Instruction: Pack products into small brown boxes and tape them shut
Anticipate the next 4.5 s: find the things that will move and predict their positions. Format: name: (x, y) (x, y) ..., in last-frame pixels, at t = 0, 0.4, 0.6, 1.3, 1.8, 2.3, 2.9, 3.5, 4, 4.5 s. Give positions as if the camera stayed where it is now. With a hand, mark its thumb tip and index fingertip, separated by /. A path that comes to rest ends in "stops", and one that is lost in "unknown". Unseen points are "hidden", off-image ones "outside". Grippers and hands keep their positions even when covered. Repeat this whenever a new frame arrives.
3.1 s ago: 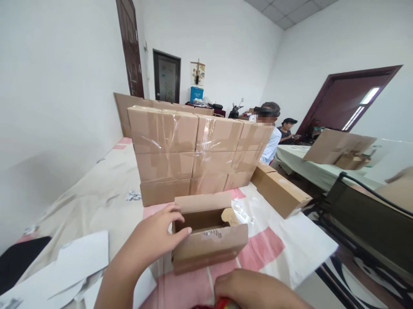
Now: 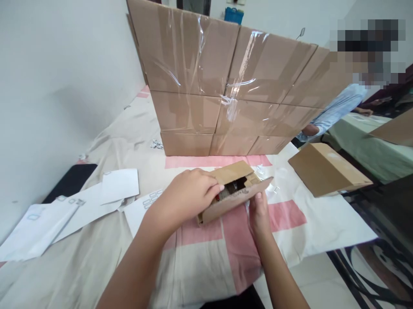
small brown cardboard box: (228, 192) (230, 188) (227, 188) (222, 188) (223, 186) (215, 195) stops
left hand: (219, 181)/(212, 199) (223, 188)/(224, 187) (216, 190)/(225, 184) (227, 203)/(231, 185) (226, 200)/(229, 183) (274, 230)/(291, 213) (269, 196)/(270, 176) (271, 196)/(266, 173) (276, 195)/(263, 172) (274, 195)/(262, 172)

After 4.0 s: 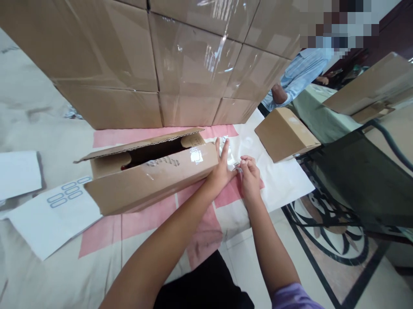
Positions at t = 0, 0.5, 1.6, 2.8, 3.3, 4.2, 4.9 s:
small brown cardboard box: (152, 173) (152, 173) (152, 173) (152, 173) (152, 173) (149, 157) (150, 156)
piece of clear tape: (237, 166) (235, 167) (242, 168) (248, 169) (258, 161) (193, 124) (189, 121)
left hand: (239, 165)/(227, 140) (237, 165)/(226, 141) (235, 166)/(229, 142) (244, 166)/(247, 168) (267, 151)/(271, 160) (192, 128)/(189, 145) (192, 125)/(190, 138)
right hand: (243, 161)/(239, 170) (238, 166)/(245, 176) (243, 168)/(247, 179) (247, 170)/(239, 170) (227, 173)/(230, 155) (198, 152)/(189, 139) (198, 149)/(202, 128)

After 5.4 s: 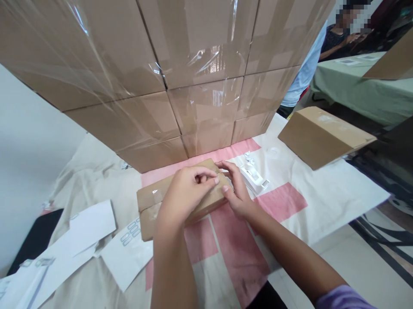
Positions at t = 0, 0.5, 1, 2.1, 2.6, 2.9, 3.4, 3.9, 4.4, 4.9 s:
small brown cardboard box: (184, 197) (184, 198) (184, 196) (183, 194) (184, 194) (183, 192) (184, 197) (182, 199) (179, 198) (176, 203)
piece of clear tape: (216, 179) (212, 170) (212, 169) (212, 161) (212, 161) (212, 161) hidden hidden hidden hidden
piece of clear tape: hidden hidden hidden (252, 156) (254, 154) (258, 149) (235, 163) (235, 166) (237, 167) (248, 170)
left hand: (216, 179)/(218, 179) (214, 178)/(212, 161) (213, 177)/(211, 156) (210, 163)/(199, 145) (211, 164)/(208, 153) (212, 164)/(211, 155) (230, 166)/(232, 168) (229, 168)/(231, 175) (231, 169)/(230, 175) (239, 177)/(243, 182)
right hand: (222, 186)/(222, 163) (223, 185)/(221, 163) (221, 185)/(219, 165) (253, 158)/(250, 158) (256, 153)/(256, 151) (258, 150)/(258, 150) (241, 173)/(236, 161) (241, 165)/(239, 159) (236, 168)/(235, 170) (251, 161)/(253, 165)

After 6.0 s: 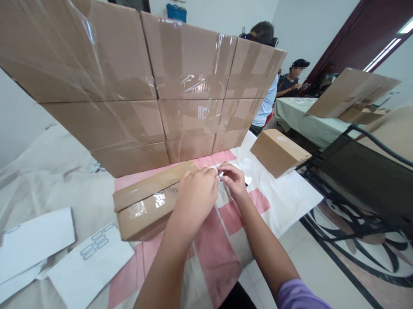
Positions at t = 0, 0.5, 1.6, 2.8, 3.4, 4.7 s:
small brown cardboard box: (156, 202) (156, 202) (156, 202) (156, 202) (156, 204) (165, 199)
piece of clear tape: (220, 174) (222, 170) (229, 170) hidden hidden hidden
left hand: (214, 175)/(214, 182) (216, 177)/(215, 186) (222, 181)/(231, 180) (222, 177)/(222, 182) (209, 171)/(210, 177) (188, 171)/(185, 166)
right hand: (223, 176)/(218, 171) (231, 165)/(231, 169) (239, 159)/(239, 163) (228, 173)/(240, 161) (225, 177)/(229, 163) (224, 167)/(225, 161)

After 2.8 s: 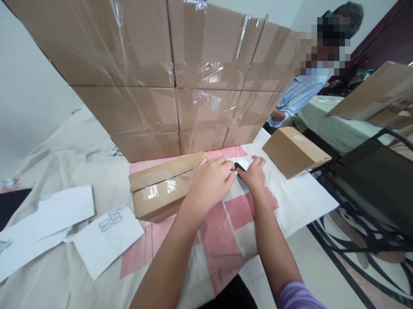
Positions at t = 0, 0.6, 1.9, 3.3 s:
left hand: (233, 171)/(232, 175) (222, 162)/(222, 169) (200, 162)/(197, 157) (198, 167)/(197, 167)
right hand: (238, 169)/(251, 158) (234, 172)/(240, 159) (234, 162)/(237, 156) (219, 197)/(218, 202)

